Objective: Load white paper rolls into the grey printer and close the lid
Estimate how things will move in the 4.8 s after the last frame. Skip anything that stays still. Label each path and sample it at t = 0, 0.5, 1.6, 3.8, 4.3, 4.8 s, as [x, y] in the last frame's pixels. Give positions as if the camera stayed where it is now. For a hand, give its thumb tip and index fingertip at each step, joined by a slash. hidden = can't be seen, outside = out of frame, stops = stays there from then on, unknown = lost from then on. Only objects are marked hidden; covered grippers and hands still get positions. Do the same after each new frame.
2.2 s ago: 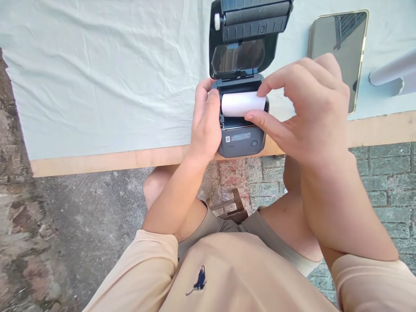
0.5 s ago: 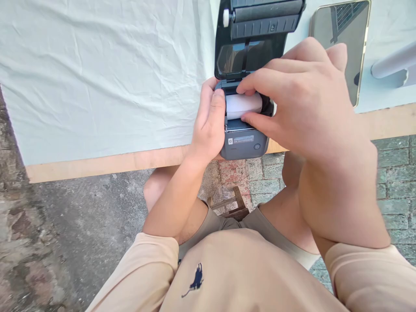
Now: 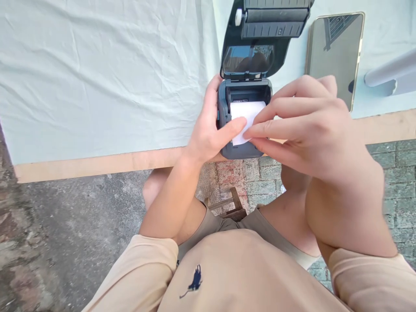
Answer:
grey portable printer: [248, 107] [248, 103] [247, 108] [238, 81] [242, 81] [244, 80]
white paper roll with wide black core: [247, 116] [249, 121] [244, 143] [319, 67] [313, 81] [313, 81]
white paper roll with narrow core: [391, 72] [391, 72] [391, 72] [391, 72] [391, 72] outside
right hand: [254, 134]/[254, 143] [297, 89]/[320, 7] [258, 106]/[264, 63] [292, 86]/[311, 46] outside outside

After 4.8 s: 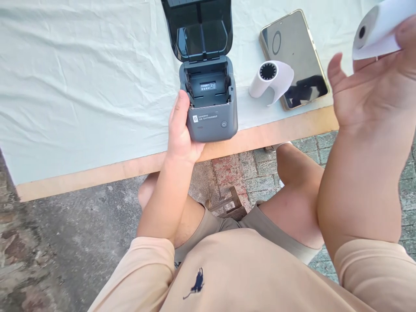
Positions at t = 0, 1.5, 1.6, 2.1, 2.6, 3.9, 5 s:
grey portable printer: [208, 85] [213, 92] [214, 92] [214, 91] [224, 104] [223, 93] [217, 86]
white paper roll with narrow core: [385, 26] [204, 98] [201, 100] [204, 102] [219, 130] [215, 114] [384, 20]
left hand: [175, 84]/[208, 79] [191, 103]/[185, 68] [193, 107]/[185, 66] [200, 112]/[181, 66] [216, 135]/[197, 66] [202, 99]/[221, 97] [189, 92]/[216, 87]
right hand: [387, 41]/[380, 7] [226, 95]/[222, 107] [228, 95]/[222, 103] [208, 128]/[215, 131] [287, 42]/outside [241, 85]/[241, 88] [350, 54]/outside

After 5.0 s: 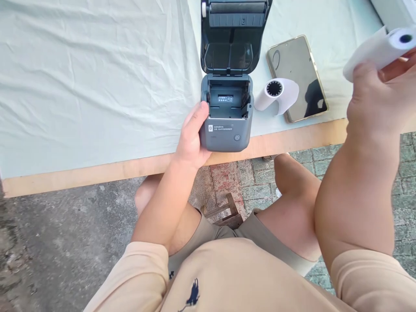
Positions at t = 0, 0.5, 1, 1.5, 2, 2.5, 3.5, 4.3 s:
grey portable printer: [228, 95] [228, 96] [228, 97] [233, 100] [223, 97] [237, 115] [237, 107] [237, 105]
white paper roll with wide black core: [273, 94] [273, 94] [312, 62] [242, 108] [222, 109] [234, 139] [237, 117] [259, 93]
white paper roll with narrow core: [378, 52] [350, 80] stops
left hand: [200, 99]/[226, 96] [200, 97]/[228, 93] [202, 99]/[225, 96] [220, 110]/[226, 103] [213, 112]/[216, 95] [231, 137]/[221, 93] [203, 103]/[224, 103] [216, 113]/[227, 104]
right hand: [347, 77]/[400, 20] [268, 102]/[292, 73] [298, 74]/[306, 20] [247, 115]/[235, 103] [222, 123]/[224, 130] unknown

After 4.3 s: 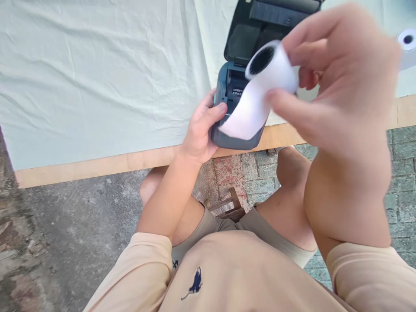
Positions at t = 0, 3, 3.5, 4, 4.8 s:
grey portable printer: [244, 91] [237, 84] [237, 84] [237, 84] [238, 88]
white paper roll with wide black core: [270, 76] [286, 70] hidden hidden hidden
white paper roll with narrow core: [406, 48] hidden [324, 18] [323, 28] [278, 64]
left hand: [221, 101]/[233, 91] [211, 93]/[227, 98] [210, 91]/[225, 94] [212, 94]/[226, 94] [218, 96]/[230, 89]

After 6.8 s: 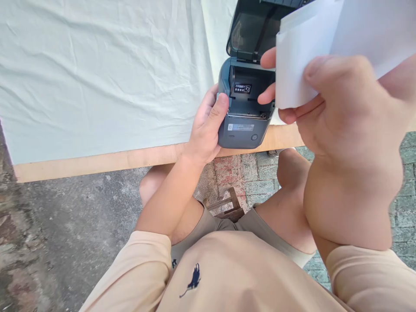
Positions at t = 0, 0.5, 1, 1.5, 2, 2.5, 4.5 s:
grey portable printer: [246, 88] [246, 85] [246, 86] [245, 88] [248, 88] [249, 90] [258, 102]
white paper roll with narrow core: [309, 56] [308, 69] [303, 52] [289, 42] [253, 85] [249, 96] [249, 131]
left hand: [224, 88]/[240, 86] [218, 82]/[240, 84] [218, 82]/[240, 86] [219, 83]/[243, 89] [225, 84]/[243, 81] [229, 87]/[241, 82] [249, 137]/[239, 94]
right hand: [293, 72]/outside [289, 72]/[292, 46] [291, 60]/[322, 41] [311, 41]/[329, 39] [256, 100]/[273, 93] [260, 96]/[260, 99] [332, 36]/outside

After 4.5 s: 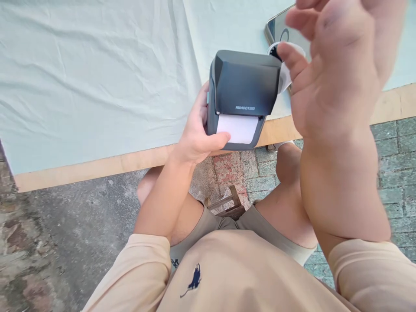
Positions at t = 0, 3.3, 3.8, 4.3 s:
grey portable printer: [242, 98] [223, 81] [223, 83] [223, 99]
white paper roll with wide black core: [282, 62] [282, 62] [299, 24] [234, 81]
white paper roll with narrow core: [237, 128] [371, 45] stops
left hand: [235, 134]/[224, 91] [197, 89]/[216, 76] [194, 93]/[214, 87] [213, 99]/[220, 81]

